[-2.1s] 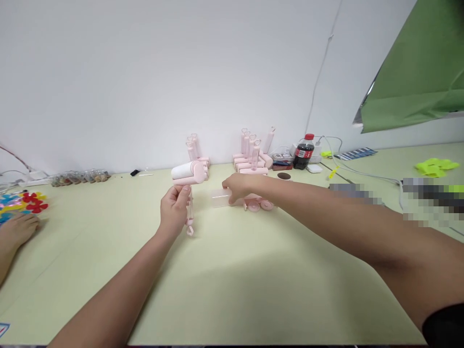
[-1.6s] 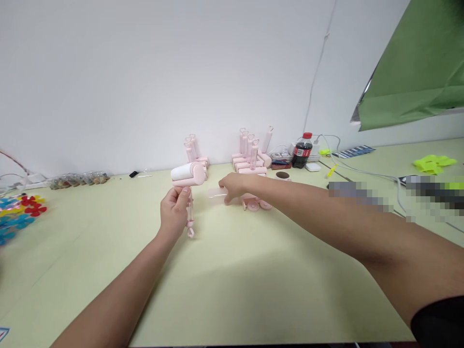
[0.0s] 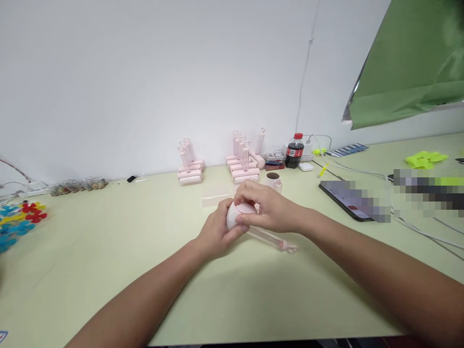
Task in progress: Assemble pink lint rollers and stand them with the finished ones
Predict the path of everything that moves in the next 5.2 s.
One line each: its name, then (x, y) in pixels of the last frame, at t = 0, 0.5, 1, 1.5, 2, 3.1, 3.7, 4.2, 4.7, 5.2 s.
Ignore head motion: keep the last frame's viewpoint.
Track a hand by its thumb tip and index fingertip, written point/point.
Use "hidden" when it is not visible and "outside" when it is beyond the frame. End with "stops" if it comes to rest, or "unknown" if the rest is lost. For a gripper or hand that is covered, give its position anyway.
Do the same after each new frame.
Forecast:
white adhesive roll: (233, 217) (240, 232) (236, 223) (220, 216) (227, 215) (228, 216) (223, 211) (220, 213) (221, 212) (209, 202)
pink roller frame: (246, 211) (252, 226) (250, 233) (265, 246) (261, 244) stops
clear tube handle: (267, 237) (276, 248) (276, 243) (292, 249) (286, 246) stops
round pink end cap: hidden hidden (238, 213) hidden hidden (251, 216) (247, 208) (242, 215) (237, 221) (232, 226)
pink heart-shaped hanging loop: (291, 248) (304, 252) (304, 246) (319, 253) hidden hidden hidden (322, 255) stops
left hand: (245, 224)/(237, 203) (253, 240)/(246, 222) (246, 229)/(238, 205) (220, 201)/(213, 199) (219, 205)/(212, 208) (223, 210)/(207, 208) (216, 204)/(203, 210) (218, 204)/(204, 209) (217, 205)/(205, 210) (204, 196)/(196, 205)
right hand: (239, 218)/(237, 209) (249, 240)/(247, 228) (255, 227)/(252, 219) (255, 216)/(254, 223) (253, 215)/(251, 221) (252, 215)/(240, 214) (253, 205)/(246, 207) unknown

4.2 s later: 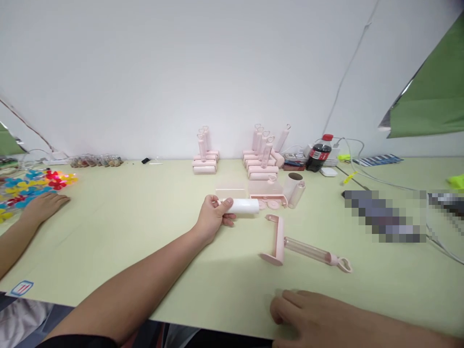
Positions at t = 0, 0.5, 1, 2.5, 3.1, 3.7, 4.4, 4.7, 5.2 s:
white adhesive roll: (240, 206) (241, 205) (230, 193) (244, 193) (207, 184) stops
pink roller frame: (278, 240) (278, 240) (278, 240) (278, 240) (278, 240) (273, 241) (259, 238) (255, 237) (247, 234)
clear tube handle: (307, 250) (307, 250) (307, 250) (307, 250) (307, 250) (287, 242) (272, 238) (268, 236) (261, 236)
round pink end cap: (257, 211) (250, 216) (244, 221) (240, 225) (240, 225) (242, 224) hidden hidden hidden
left hand: (234, 197)/(218, 200) (233, 197)/(218, 200) (221, 187)/(210, 195) (225, 187)/(223, 181) (207, 177)/(200, 171) (243, 228)/(237, 227) (263, 233)/(251, 244) (263, 230)/(263, 227) (257, 227)/(252, 227)

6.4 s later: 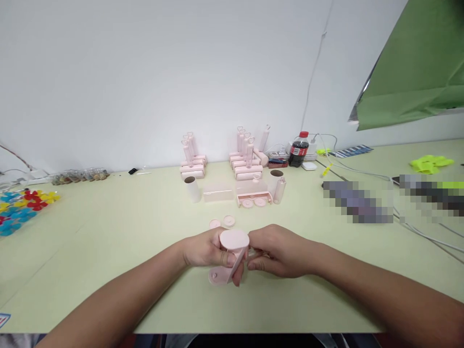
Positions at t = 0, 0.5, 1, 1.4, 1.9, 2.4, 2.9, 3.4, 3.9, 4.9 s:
pink roller frame: (235, 259) (210, 195) (226, 205) (226, 206) (225, 205) (226, 203) (218, 203) stops
clear tube handle: (254, 253) (243, 252) (208, 248) (205, 236) (202, 229) (205, 227) (203, 227) (213, 242) (229, 228) (177, 195)
round pink end cap: (228, 221) (228, 221) (229, 220) (228, 212) (228, 208) (228, 207) (226, 206) stops
round pink end cap: (215, 224) (215, 224) (216, 224) hidden hidden hidden (211, 209) stops
left hand: (242, 266)/(244, 268) (214, 203)/(211, 206) (220, 205)/(216, 211) (214, 208)/(215, 212) (212, 204)/(213, 210) (216, 202)/(219, 205) (194, 202)/(202, 197) (195, 207)/(205, 207) (237, 231)/(231, 229) (188, 201)/(176, 205)
right hand: (250, 270)/(252, 265) (242, 263)/(242, 255) (212, 255)/(214, 242) (208, 242)/(207, 231) (204, 235)/(203, 221) (205, 232)/(203, 223) (203, 232)/(205, 223) (218, 251)/(215, 244) (235, 243)/(235, 239) (234, 231)/(243, 238)

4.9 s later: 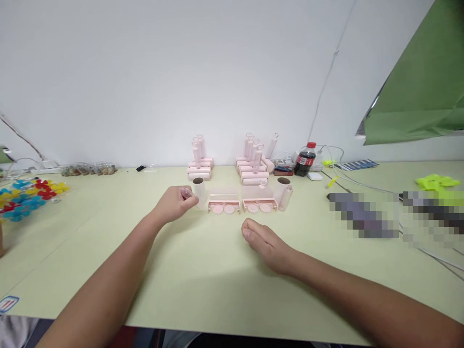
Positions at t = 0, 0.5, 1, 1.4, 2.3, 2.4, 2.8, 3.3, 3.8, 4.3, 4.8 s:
clear tube handle: (186, 194) (195, 197) (198, 196) (197, 194) (201, 198) stops
pink heart-shaped hanging loop: hidden (230, 183) (218, 186) stops
pink roller frame with clear handle: hidden hidden hidden hidden (198, 170) (198, 170) (199, 170) (202, 162) (203, 145) (251, 211) (285, 210)
clear plastic roller cover: hidden hidden hidden hidden hidden hidden hidden (200, 169) (201, 155) (235, 215) (228, 224)
left hand: (196, 201)/(184, 204) (200, 202)/(194, 207) (202, 201)/(197, 206) (201, 200)/(197, 200) (204, 211)/(195, 211) (202, 216)/(192, 216) (196, 226)/(184, 223) (194, 215)/(181, 214) (205, 181)/(206, 185) (246, 224)/(248, 215) (223, 233)/(222, 215)
right hand: (240, 234)/(248, 241) (227, 188)/(225, 185) (217, 190)/(218, 188) (217, 187)/(218, 186) (213, 164)/(208, 159) (206, 162)/(199, 153) (197, 166)/(192, 152) (200, 141)/(198, 132) (213, 102)/(208, 89) (264, 203)/(261, 205) (282, 190)/(269, 191)

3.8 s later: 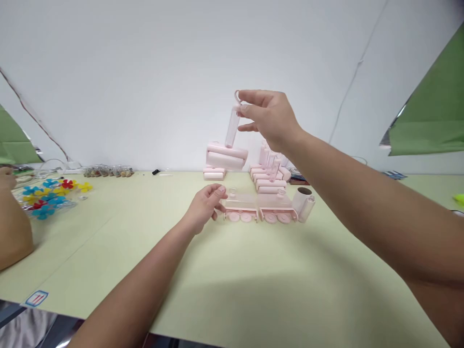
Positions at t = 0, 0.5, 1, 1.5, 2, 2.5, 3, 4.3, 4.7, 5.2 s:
pink roller frame with clear handle: (228, 152) (274, 221) (310, 221) (282, 230) (281, 232) (283, 228) (286, 222) (239, 206) (237, 204) (224, 194)
clear plastic roller cover: (225, 161) (258, 223) (246, 232) (239, 228) (239, 226) (241, 222) (245, 223) (257, 231) (257, 231) (251, 231)
white adhesive roll: hidden hidden (300, 227) (274, 239) (273, 241) (275, 235) (276, 227) (228, 211) (225, 209) (213, 199)
clear tube handle: (307, 209) (307, 209) (307, 209) (307, 209) (307, 209) (307, 209) (307, 209) (315, 206) stops
left hand: (226, 187)/(225, 190) (271, 234)/(271, 225) (241, 241)/(239, 222) (241, 241)/(230, 215) (240, 238)/(231, 216) (242, 235)/(232, 216) (250, 232)/(238, 209) (231, 198)/(234, 195) (227, 195)/(232, 193) (213, 186)/(219, 182)
right hand: (239, 111)/(235, 98) (290, 213)/(286, 214) (305, 199)/(291, 200) (282, 209)/(282, 222) (282, 211)/(281, 224) (284, 208)/(282, 218) (293, 203)/(290, 214) (315, 197)/(317, 197) (319, 204)/(323, 194) (267, 239)/(247, 222)

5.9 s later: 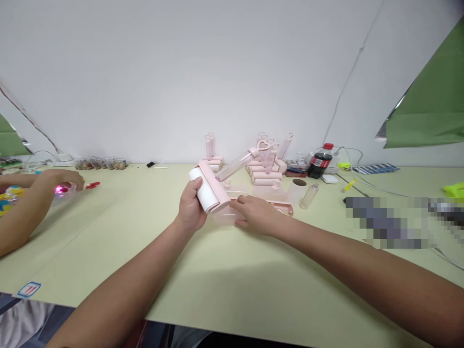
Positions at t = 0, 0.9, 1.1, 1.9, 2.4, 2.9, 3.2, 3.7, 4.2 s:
pink roller frame with clear handle: (215, 184) (272, 241) (278, 250) (279, 238) (299, 255) (306, 261) stops
clear plastic roller cover: (228, 215) (237, 211) stops
white adhesive roll: (204, 190) (255, 244) (259, 252) (250, 230) (253, 223) (255, 217) (257, 218) (257, 214) (238, 189)
round pink end cap: hidden hidden hidden hidden hidden (278, 223) (280, 222) (282, 217) (268, 226)
left hand: (202, 175)/(212, 173) (268, 259)/(267, 239) (271, 267)/(267, 243) (265, 242)/(257, 223) (249, 220)/(239, 206) (249, 214)/(232, 204) (251, 218)/(234, 206) (252, 218)/(234, 206) (230, 190)/(217, 191)
right hand: (240, 220)/(233, 211) (269, 253)/(264, 241) (281, 261)/(277, 254) (282, 223)/(276, 219) (281, 224)/(279, 230) (280, 226)/(267, 213) (279, 224)/(270, 215) (279, 216)/(270, 208) (269, 232)/(266, 222)

